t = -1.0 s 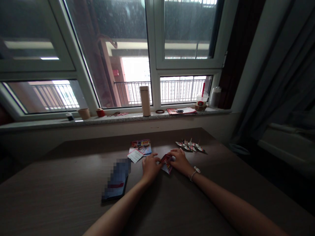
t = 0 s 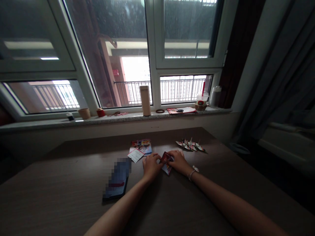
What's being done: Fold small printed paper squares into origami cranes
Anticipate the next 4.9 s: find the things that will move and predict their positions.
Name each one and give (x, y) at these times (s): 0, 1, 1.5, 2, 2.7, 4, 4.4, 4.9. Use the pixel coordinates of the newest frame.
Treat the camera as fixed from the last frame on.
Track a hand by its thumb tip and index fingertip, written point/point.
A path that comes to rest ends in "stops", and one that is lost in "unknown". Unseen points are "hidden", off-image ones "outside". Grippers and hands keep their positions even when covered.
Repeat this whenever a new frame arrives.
left hand: (163, 161)/(162, 161) (161, 162)/(161, 161) (161, 163)/(161, 161) (161, 162)/(162, 160) (162, 163)/(162, 160) (166, 169)/(161, 160) stops

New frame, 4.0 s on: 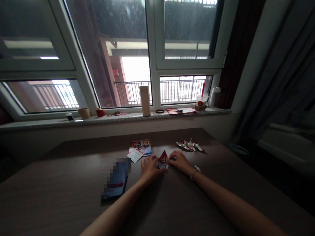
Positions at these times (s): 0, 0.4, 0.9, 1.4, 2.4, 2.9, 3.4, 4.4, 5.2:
right hand: (168, 162)/(168, 161) (169, 161)/(169, 161) (168, 161)/(169, 161) (170, 161)/(169, 161) (167, 157)/(169, 158) (168, 154)/(169, 156) (168, 154)/(168, 154) (169, 152)/(168, 152) (168, 156)/(168, 157)

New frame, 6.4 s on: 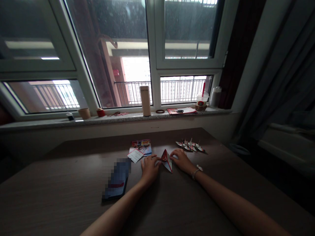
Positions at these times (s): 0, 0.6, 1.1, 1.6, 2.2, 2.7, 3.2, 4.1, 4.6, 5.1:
right hand: (170, 158)/(170, 158) (169, 160)/(168, 160) (168, 161)/(167, 161) (166, 166)/(167, 161) (165, 163)/(167, 161) (167, 175)/(167, 161) (169, 176)/(167, 161) (167, 161)/(167, 161) (165, 157)/(165, 157) (166, 155)/(165, 156)

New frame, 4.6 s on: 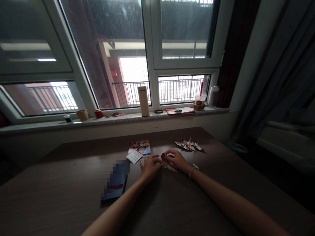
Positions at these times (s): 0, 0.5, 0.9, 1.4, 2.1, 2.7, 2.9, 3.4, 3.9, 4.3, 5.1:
folded printed origami paper: (167, 163) (168, 162) (167, 164) (167, 165) (168, 168) (167, 166) (166, 167) (166, 169) (166, 171) stops

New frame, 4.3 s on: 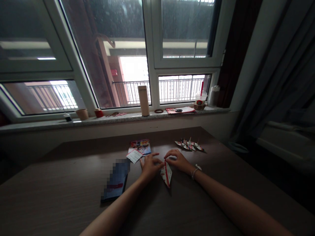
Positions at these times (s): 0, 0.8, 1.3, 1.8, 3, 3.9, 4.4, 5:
folded printed origami paper: (166, 174) (167, 172) (167, 173) (167, 174) (165, 172) (166, 169) stops
left hand: (163, 164)/(163, 165) (162, 162)/(163, 162) (162, 162)/(162, 163) (162, 162)/(162, 162) (160, 158)/(161, 158) (162, 163)/(161, 165) (162, 165)/(163, 164) (163, 162)/(162, 161)
right hand: (166, 160)/(165, 159) (165, 159)/(166, 161) (164, 162)/(165, 163) (164, 163)/(165, 164) (164, 165)/(165, 165) (167, 163)/(170, 165) (167, 163)/(166, 162) (165, 162)/(166, 160)

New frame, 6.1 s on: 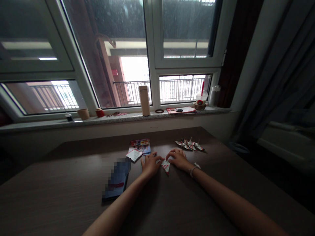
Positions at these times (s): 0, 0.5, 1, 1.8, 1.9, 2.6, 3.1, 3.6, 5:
left hand: (161, 162)/(163, 160) (160, 162)/(163, 160) (162, 165)/(163, 161) (168, 174)/(163, 161) (168, 176)/(163, 160) (165, 168)/(162, 161) (164, 161)/(163, 162) (162, 162)/(162, 161) (167, 175)/(163, 161)
right hand: (169, 161)/(166, 159) (169, 161)/(166, 160) (168, 165)/(166, 161) (168, 170)/(166, 161) (168, 172)/(166, 161) (167, 169)/(166, 161) (166, 161)/(166, 159) (168, 161)/(167, 159) (169, 172)/(166, 160)

